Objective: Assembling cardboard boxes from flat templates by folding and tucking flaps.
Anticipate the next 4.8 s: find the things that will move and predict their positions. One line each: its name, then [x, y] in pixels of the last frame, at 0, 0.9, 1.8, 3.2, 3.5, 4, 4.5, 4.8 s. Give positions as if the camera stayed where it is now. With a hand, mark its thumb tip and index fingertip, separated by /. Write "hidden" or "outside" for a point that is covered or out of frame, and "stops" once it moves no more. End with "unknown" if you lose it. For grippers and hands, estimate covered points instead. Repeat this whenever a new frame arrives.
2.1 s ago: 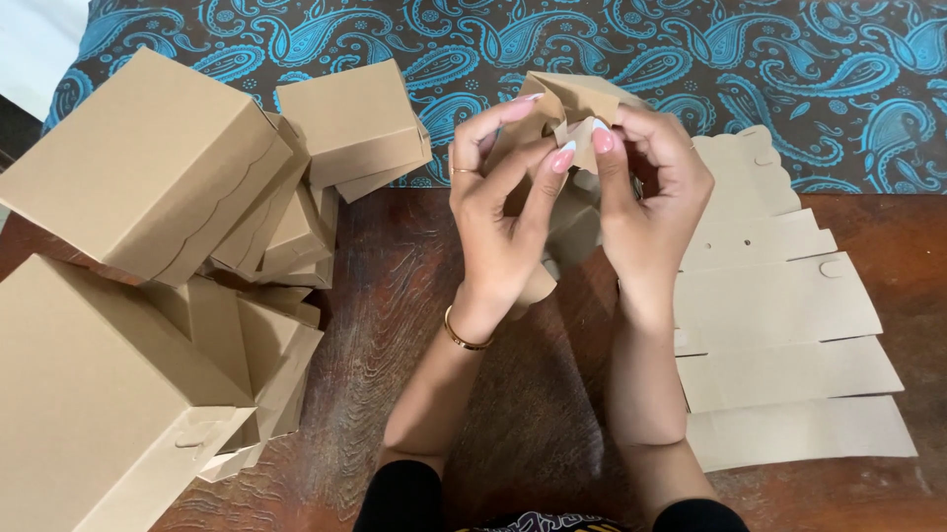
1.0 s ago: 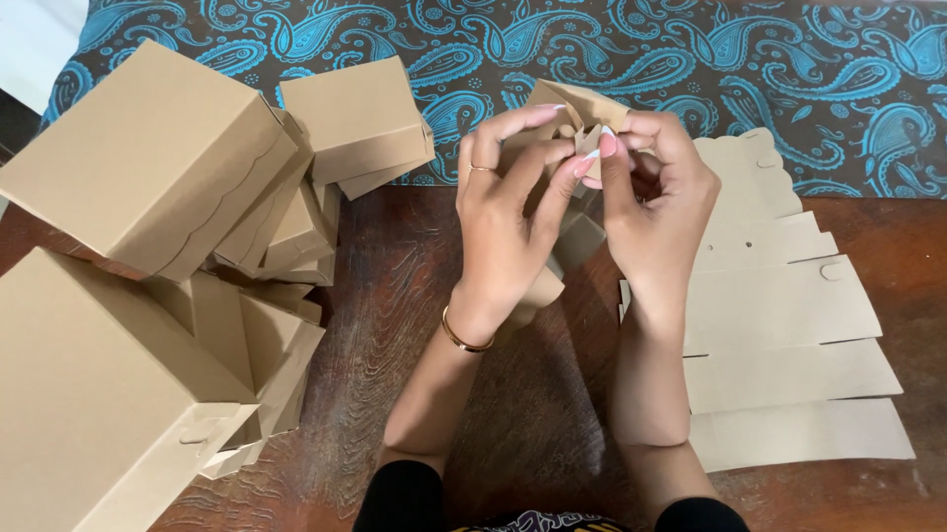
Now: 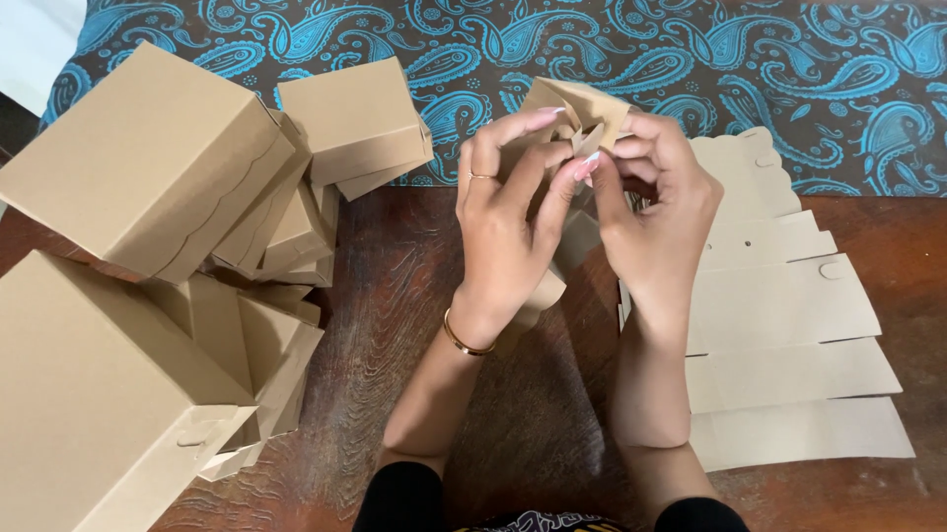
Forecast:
brown cardboard box with scalloped lid: [573, 186] [567, 194] [565, 216] [593, 191] [574, 189] [551, 183] [535, 184] [541, 209]
left hand: [581, 161]/[578, 151] [577, 160]/[560, 93] [575, 168]/[566, 106] [549, 202]/[454, 73] [494, 181]/[436, 74] [451, 194]/[437, 179] [433, 184]/[417, 223] [442, 172]/[448, 118]
right hand: [601, 153]/[611, 133] [592, 160]/[609, 130] [580, 204]/[582, 153] [680, 154]/[680, 142] [645, 172]/[628, 134] [638, 182]/[649, 150] [636, 146]/[673, 96] [641, 118]/[634, 93]

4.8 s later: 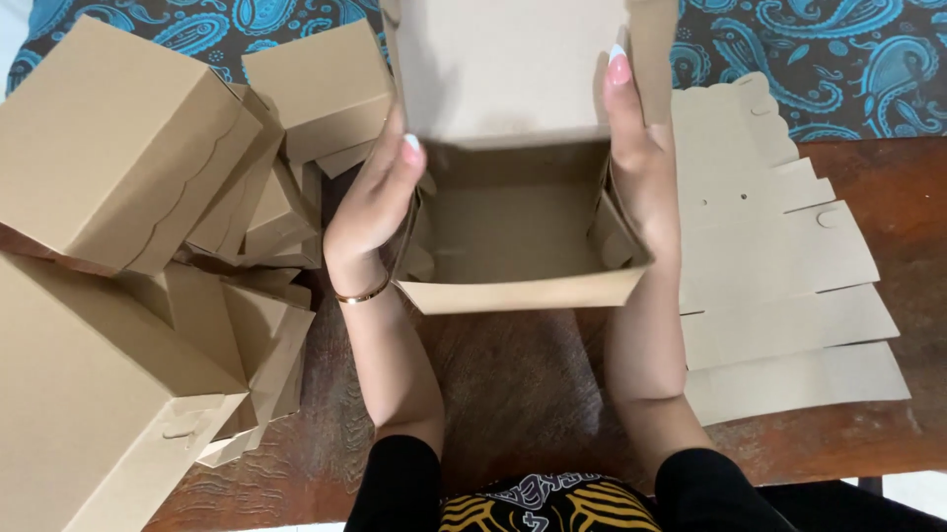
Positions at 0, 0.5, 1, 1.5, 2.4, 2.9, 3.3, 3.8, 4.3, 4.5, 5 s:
brown cardboard box with scalloped lid: [521, 170] [526, 164] [494, 144] [506, 97] [495, 105] [544, 81] [583, 85] [577, 106] [573, 108] [571, 104] [565, 110]
left hand: [412, 137]/[418, 78] [394, 84]/[391, 67] [381, 79]/[368, 65] [384, 72]/[356, 51] [374, 95]/[356, 33] [444, 100]/[420, 31] [503, 104]/[424, 16] [487, 103]/[469, 35] [492, 101]/[465, 40] [537, 120]/[481, 38] [538, 121]/[462, 26]
right hand: [618, 61]/[613, 37] [609, 137]/[615, 23] [583, 180]/[592, 79] [655, 99]/[616, 90] [632, 114]/[585, 60] [694, 47]/[613, 63] [683, 56]/outside [661, 77]/[665, 4] [654, 77]/[655, 13] [655, 72]/[655, 13] [642, 86]/[676, 0]

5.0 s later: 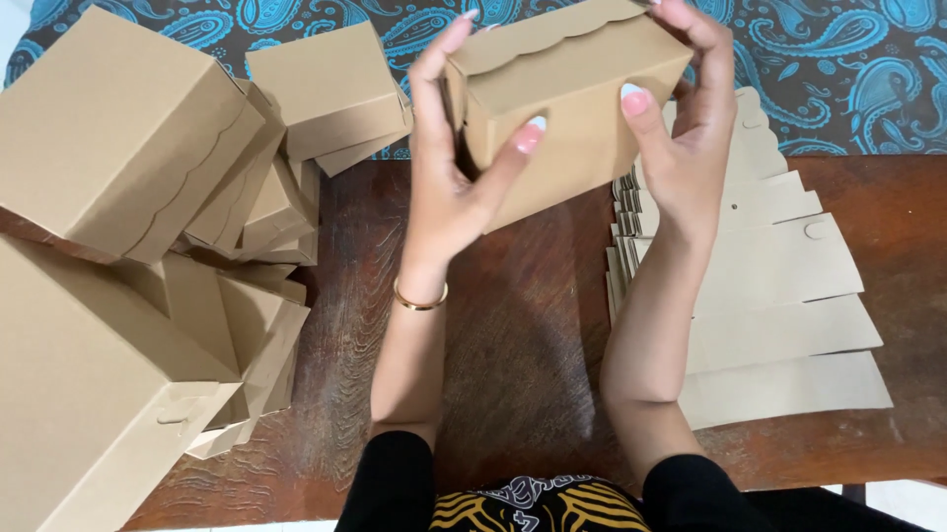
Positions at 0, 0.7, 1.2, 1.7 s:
brown cardboard box with scalloped lid: [559, 112] [543, 142] [503, 177] [530, 136]
left hand: [533, 123]/[462, 28] [492, 138]/[458, 47] [487, 221]/[454, 100] [530, 187]/[497, 75]
right hand: [634, 91]/[667, 11] [653, 119]/[651, 24] [552, 219]/[552, 120] [579, 173]/[580, 80]

